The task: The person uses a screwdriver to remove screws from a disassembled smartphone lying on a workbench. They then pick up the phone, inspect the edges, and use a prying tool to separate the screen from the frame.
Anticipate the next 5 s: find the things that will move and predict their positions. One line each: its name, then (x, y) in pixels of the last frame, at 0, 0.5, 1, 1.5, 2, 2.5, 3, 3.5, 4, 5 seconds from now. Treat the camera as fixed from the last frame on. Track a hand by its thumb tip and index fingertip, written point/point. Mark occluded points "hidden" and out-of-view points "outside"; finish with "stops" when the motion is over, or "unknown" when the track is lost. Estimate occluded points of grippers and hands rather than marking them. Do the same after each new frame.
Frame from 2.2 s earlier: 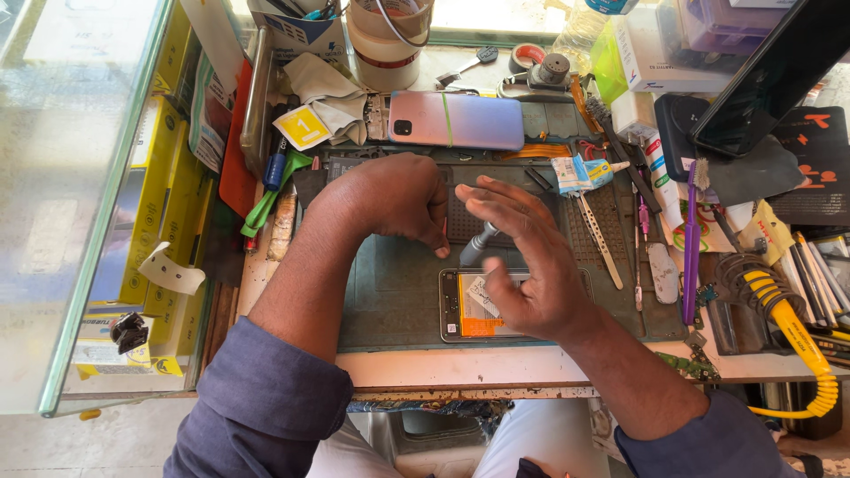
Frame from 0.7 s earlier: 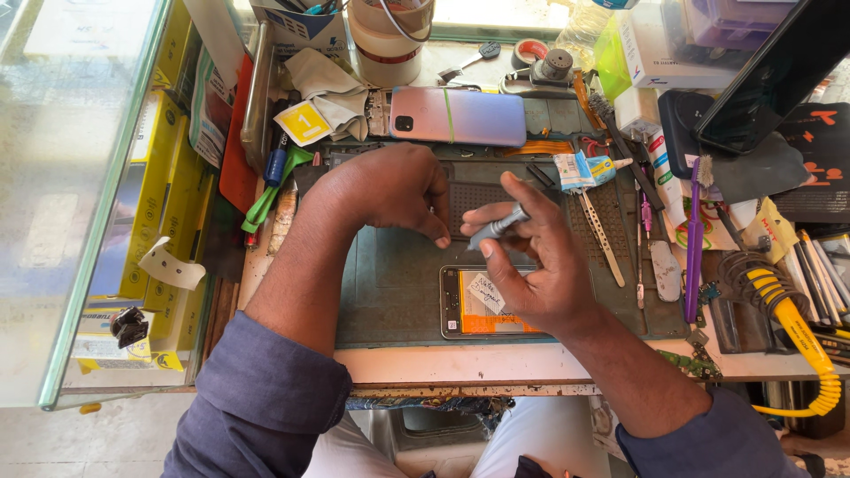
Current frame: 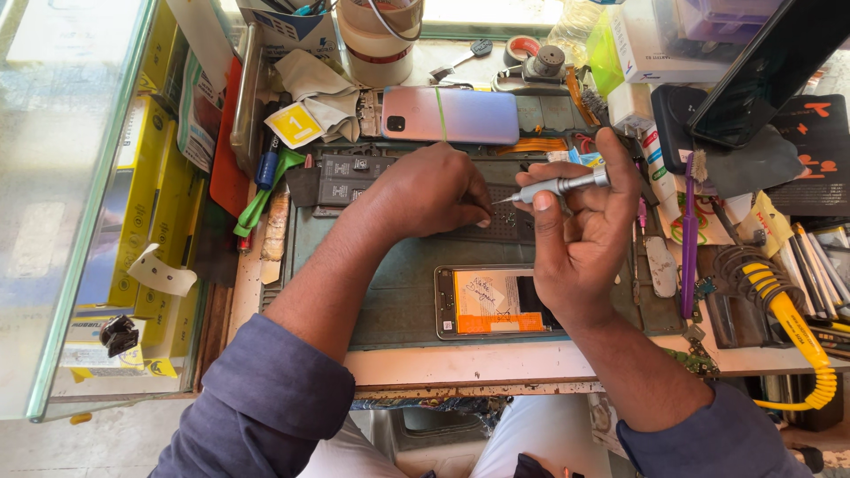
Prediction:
silver precision screwdriver: (558, 186) (469, 250) (466, 247) (457, 254) (462, 243) (462, 239) (463, 242) (466, 237) (521, 193) (512, 212)
left hand: (480, 221)/(484, 211) (439, 185)/(439, 176) (440, 191)/(440, 183) (440, 190)/(439, 182) (437, 189)/(442, 182) (442, 192)/(440, 181) (441, 196)/(440, 182) (437, 201)/(444, 191) (441, 225)/(457, 211) (449, 188)/(446, 180)
right hand: (539, 197)/(599, 144) (458, 268)/(464, 212) (453, 266)/(458, 212) (447, 274)/(442, 222) (475, 256)/(450, 211) (476, 254)/(453, 201) (479, 257)/(455, 204) (452, 261)/(461, 196) (500, 213)/(545, 141) (494, 234)/(534, 164)

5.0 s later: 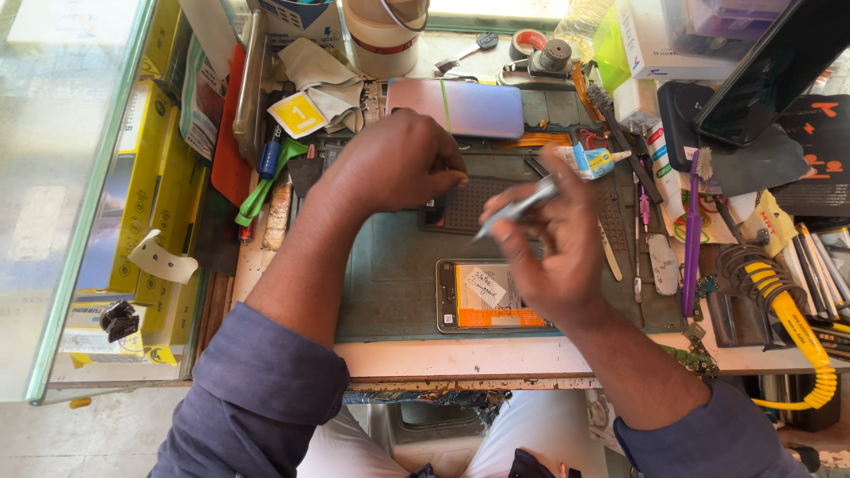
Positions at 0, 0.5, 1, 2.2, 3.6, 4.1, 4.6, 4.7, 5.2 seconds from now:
silver precision screwdriver: (519, 207) (464, 257) (457, 267) (468, 248) (489, 227) (481, 237) (524, 197) (546, 190) (515, 212)
left hand: (455, 181)/(452, 173) (450, 183)/(446, 177) (450, 186)/(448, 179) (444, 190)/(451, 179) (446, 195)/(451, 186) (443, 200)/(452, 191) (457, 243)/(461, 229) (464, 232)/(464, 219) (459, 186)/(458, 173)
right hand: (500, 229)/(543, 159) (451, 283)/(455, 223) (448, 290)/(439, 236) (481, 256)/(457, 210) (476, 248)/(497, 183) (467, 260)/(480, 199) (510, 212)/(551, 151) (527, 204)/(577, 149) (501, 228)/(535, 170)

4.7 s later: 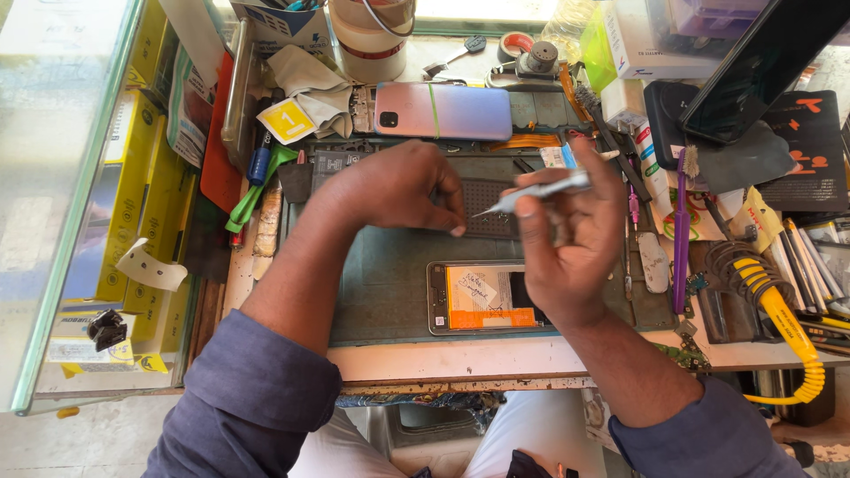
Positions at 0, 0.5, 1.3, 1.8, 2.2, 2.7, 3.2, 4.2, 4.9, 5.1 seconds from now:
silver precision screwdriver: (538, 191) (507, 214) (461, 268) (471, 261) (468, 262) (457, 259) (460, 263) (460, 263) (455, 282) (454, 272)
left hand: (458, 234)/(458, 221) (452, 188)/(452, 176) (445, 190)/(446, 177) stops
right hand: (519, 206)/(568, 150) (494, 230)/(526, 171) (438, 298)/(451, 246) (442, 288)/(454, 235) (440, 290)/(455, 238) (449, 283)/(441, 223) (450, 281)/(442, 232) (476, 266)/(449, 235) (465, 278)/(442, 244) (451, 289)/(448, 231)

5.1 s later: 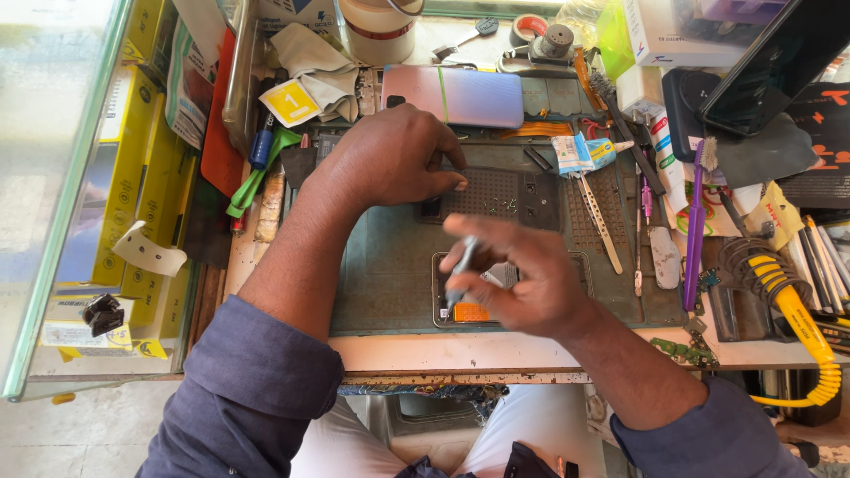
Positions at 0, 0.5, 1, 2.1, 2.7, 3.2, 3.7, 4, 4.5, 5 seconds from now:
silver precision screwdriver: (462, 266) (470, 250) (471, 254) (468, 264) (466, 264) (469, 260) (524, 200) (542, 187) (556, 180) (468, 262)
left hand: (452, 184)/(454, 167) (453, 184)/(455, 167) (454, 187)/(455, 168) (448, 183)/(454, 167) (452, 185)/(455, 168) (451, 184)/(452, 165) (453, 201)/(472, 191) (466, 232)/(475, 216) (474, 199)/(474, 191) (460, 176)/(458, 167)
right hand: (458, 283)/(457, 222) (459, 268)/(461, 210) (462, 269)/(460, 218) (482, 269)/(452, 233) (459, 289)/(457, 232) (455, 284)/(455, 217) (519, 211)/(551, 149) (529, 199)/(569, 140) (549, 188)/(599, 133) (459, 280)/(462, 226)

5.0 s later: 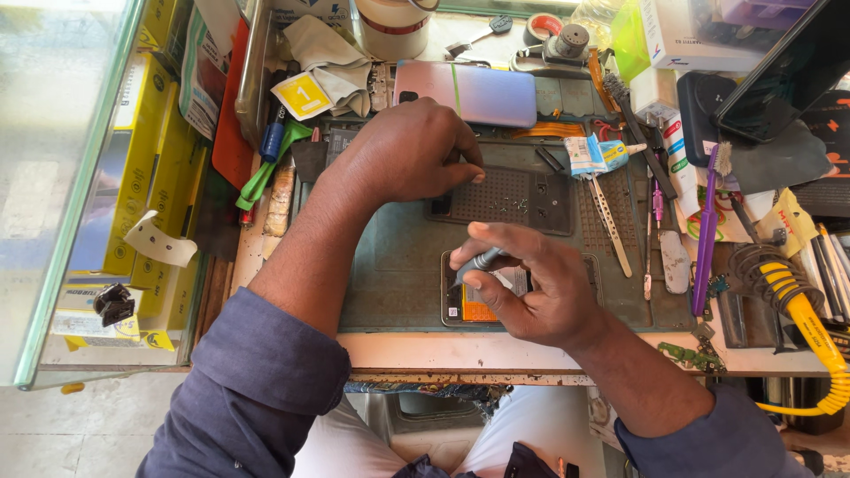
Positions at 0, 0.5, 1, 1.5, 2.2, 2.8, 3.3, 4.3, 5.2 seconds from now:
silver precision screwdriver: (481, 262) (477, 265) (470, 272) (470, 271) (474, 260) (473, 260) (474, 261) (478, 265) (583, 180)
left hand: (472, 175)/(470, 166) (470, 180)/(469, 170) (469, 184)/(470, 171) (469, 185)/(469, 172) (468, 184)/(468, 172) (467, 183)/(469, 172) (467, 184)/(469, 173) (465, 183)/(467, 170) (484, 211)/(485, 201)
right hand: (470, 280)/(477, 225) (463, 287)/(466, 240) (454, 297)/(454, 248) (470, 287)/(456, 243) (485, 266)/(467, 221) (481, 275)/(467, 224) (482, 272)/(467, 223) (468, 288)/(466, 226) (567, 189)/(625, 136)

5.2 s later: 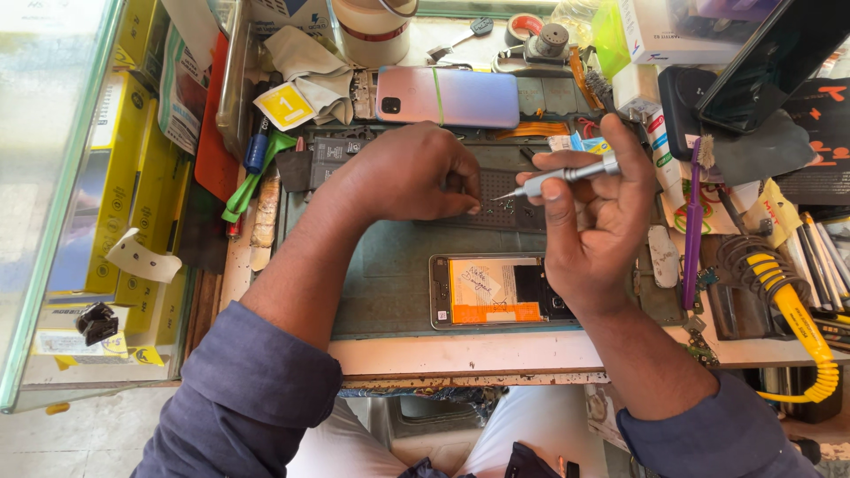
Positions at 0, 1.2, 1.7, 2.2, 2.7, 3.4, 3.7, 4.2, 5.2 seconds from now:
silver precision screwdriver: (563, 177) (465, 279) (462, 290) (459, 285) (459, 285) (461, 278) (461, 276) (464, 275) (544, 182)
left hand: (469, 211)/(471, 201) (456, 179)/(457, 164) (457, 180)/(458, 165) (456, 180)/(457, 165) (456, 179)/(459, 165) (455, 181)/(457, 165) (455, 182)/(457, 165) (457, 182)/(458, 166) (468, 227)/(478, 205)
right hand: (548, 186)/(602, 131) (447, 301)/(448, 250) (441, 322)/(447, 273) (437, 311)/(437, 264) (475, 279)/(438, 249) (467, 293)/(444, 248) (463, 287)/(446, 245) (469, 295)/(445, 247) (520, 197)/(572, 126)

